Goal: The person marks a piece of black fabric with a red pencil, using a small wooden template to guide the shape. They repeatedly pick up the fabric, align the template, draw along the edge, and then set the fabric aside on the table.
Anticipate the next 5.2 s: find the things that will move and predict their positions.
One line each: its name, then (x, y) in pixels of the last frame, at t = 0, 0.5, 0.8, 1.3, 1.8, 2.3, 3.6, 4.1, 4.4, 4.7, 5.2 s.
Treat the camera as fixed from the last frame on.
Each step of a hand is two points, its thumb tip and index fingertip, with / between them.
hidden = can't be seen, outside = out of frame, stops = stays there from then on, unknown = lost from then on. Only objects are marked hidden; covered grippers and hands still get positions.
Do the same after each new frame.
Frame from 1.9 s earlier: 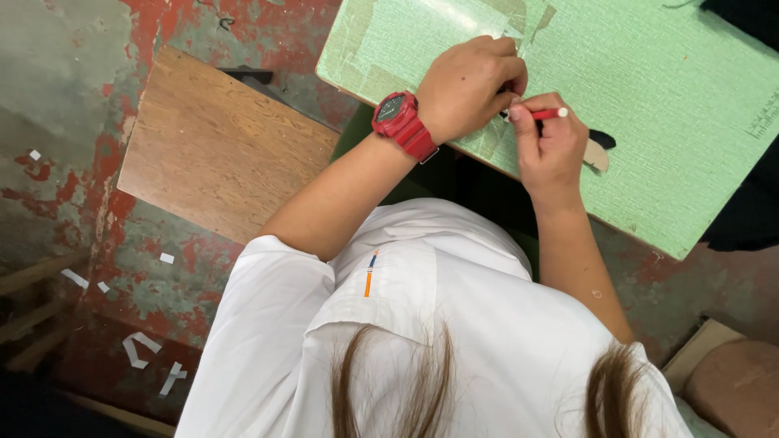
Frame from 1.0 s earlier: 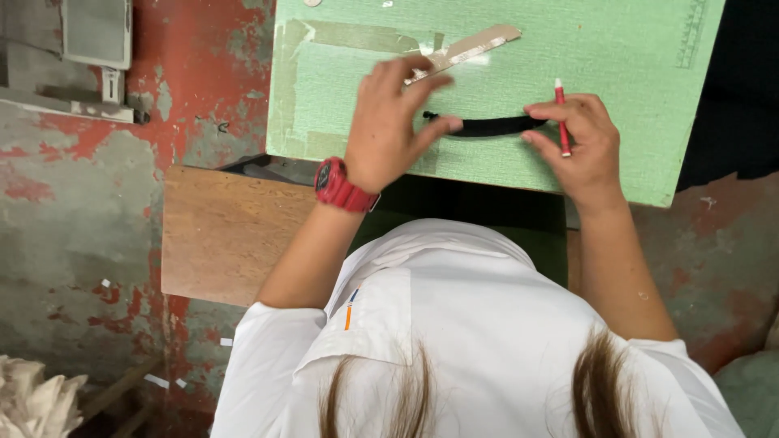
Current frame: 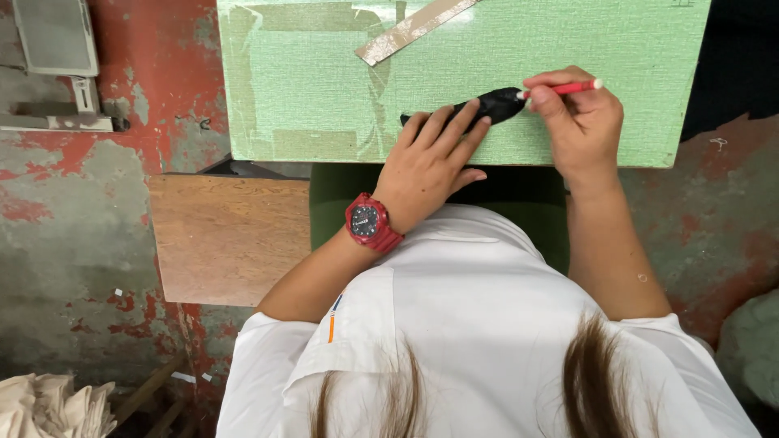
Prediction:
red pencil: (561, 89) (533, 92) (523, 101) (570, 67) (496, 105) (486, 107) (582, 63) (498, 97) outside outside outside
black fabric strip: (469, 112) (463, 115) (461, 116) (460, 115) (445, 123) (441, 125) (453, 127) (462, 124) outside outside outside
left hand: (491, 173)/(487, 120) (486, 178)/(495, 121) (482, 177)/(496, 118) (461, 181)/(454, 134) (432, 181)/(425, 142) (431, 183)/(424, 141) (409, 171)/(395, 133) (437, 121)/(429, 116) outside outside outside
right hand: (538, 86)/(531, 85) (513, 87)/(513, 96) (502, 98)/(504, 103) (541, 65)/(545, 71) (476, 106)/(478, 109) (461, 111)/(479, 110) (549, 57)/(552, 57) (458, 136)/(477, 114) outside outside outside

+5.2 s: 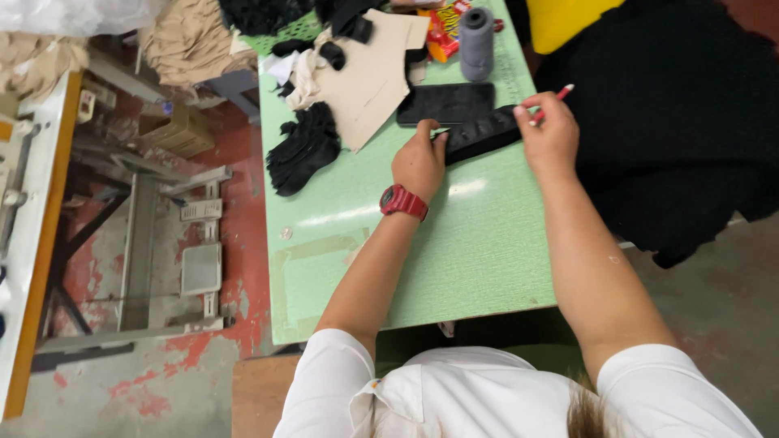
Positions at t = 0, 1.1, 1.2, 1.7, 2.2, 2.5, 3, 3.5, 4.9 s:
red pencil: (550, 105) (568, 112) (569, 112) (569, 111) (445, 288) (493, 263) (487, 257) (486, 279) (496, 266)
black fabric strip: hidden hidden hidden hidden (403, 297) (434, 295) (442, 290) (423, 290) (427, 300)
left hand: (442, 136)/(435, 129) (327, 149)/(321, 152) (329, 151)/(324, 153) (251, 150)/(254, 139) (377, 311)/(371, 287) (393, 333)/(385, 307) (422, 295)/(407, 284) (380, 298)/(391, 292) (391, 309)/(379, 315)
right hand: (517, 109)/(526, 104) (558, 89)/(559, 96) (558, 87)/(557, 95) (561, 84)/(561, 90) (428, 329)/(430, 299) (473, 291)/(478, 273) (459, 291)/(464, 267) (473, 279)/(471, 295) (465, 285)/(482, 283)

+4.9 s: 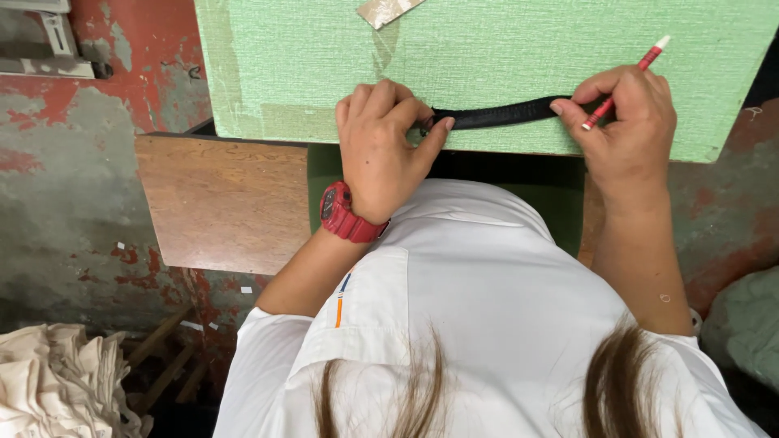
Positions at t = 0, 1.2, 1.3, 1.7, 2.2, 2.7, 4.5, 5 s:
red pencil: (626, 83) (588, 100) (585, 128) (554, 174) (547, 173) (555, 177) hidden (558, 15)
flat tan template: (396, 6) (396, 6) (396, 6) (396, 6) (396, 6) (396, 6) hidden (461, 85)
black fabric strip: (500, 114) (501, 119) (498, 126) (520, 103) (517, 102) (530, 101) (459, 77) (447, 74)
left hand: (450, 119)/(426, 123) (490, 130)/(486, 136) (493, 117)/(490, 119) (542, 49)/(550, 51) (533, 43)/(554, 47) (549, 37)/(574, 39) (466, 146)/(461, 93) (469, 148)/(464, 97)
right hand: (553, 101)/(584, 105) (570, 122)/(562, 125) (553, 149)/(556, 149) (546, 177)/(529, 160) (535, 176)/(521, 162) (545, 174)/(529, 161) unknown

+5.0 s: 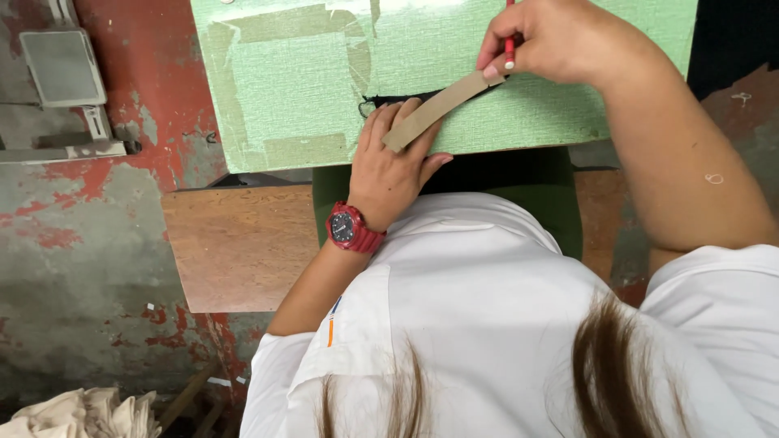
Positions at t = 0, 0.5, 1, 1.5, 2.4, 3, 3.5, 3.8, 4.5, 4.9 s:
red pencil: (510, 34) (510, 43) (510, 46) (566, 48) (534, 83) (532, 97) (548, 64) (509, 84) (437, 94) (428, 70)
flat tan template: (443, 107) (444, 104) (475, 96) (494, 87) (493, 79) (490, 80) (486, 85) (446, 96) (397, 123) (400, 112)
black fabric strip: (426, 96) (420, 97) (387, 101) (387, 101) (387, 101) (387, 101) (387, 101) (455, 105) (401, 100) (408, 110)
left hand: (452, 153)/(440, 111) (454, 153)/(441, 112) (479, 110)/(479, 74) (490, 99)/(493, 84) (486, 94)/(490, 91) (482, 93)/(486, 91) (476, 96)/(485, 91) (429, 102)/(426, 93) (369, 102)/(371, 103) (368, 98)/(373, 99)
right hand: (490, 73)/(482, 71) (495, 78)/(491, 75) (497, 78)/(492, 72) (519, 67)/(530, 57) (504, 86)/(519, 88) (500, 97)/(517, 98) (520, 66)/(509, 63) (476, 98)/(483, 88) (419, 110)/(422, 112) (416, 101)/(414, 89)

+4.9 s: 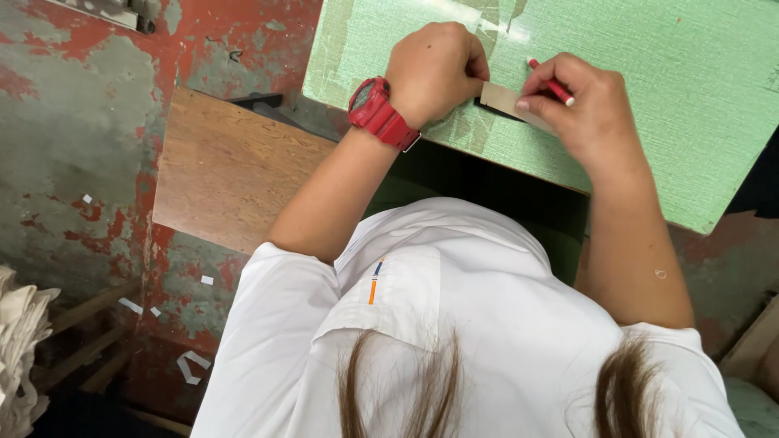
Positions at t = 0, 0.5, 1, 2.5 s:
red pencil: (550, 83) (549, 82) (544, 88) (494, 112)
flat tan template: (523, 107) (517, 110) (510, 113) (520, 124)
black fabric strip: (499, 112) (496, 114) (485, 114) (570, 114)
left hand: (475, 83)/(479, 86) (494, 84)/(475, 83) (475, 90)/(475, 89) (462, 94)/(468, 94)
right hand: (521, 106)/(528, 94) (516, 108)/(529, 93) (510, 115)/(522, 101) (465, 111)/(479, 114)

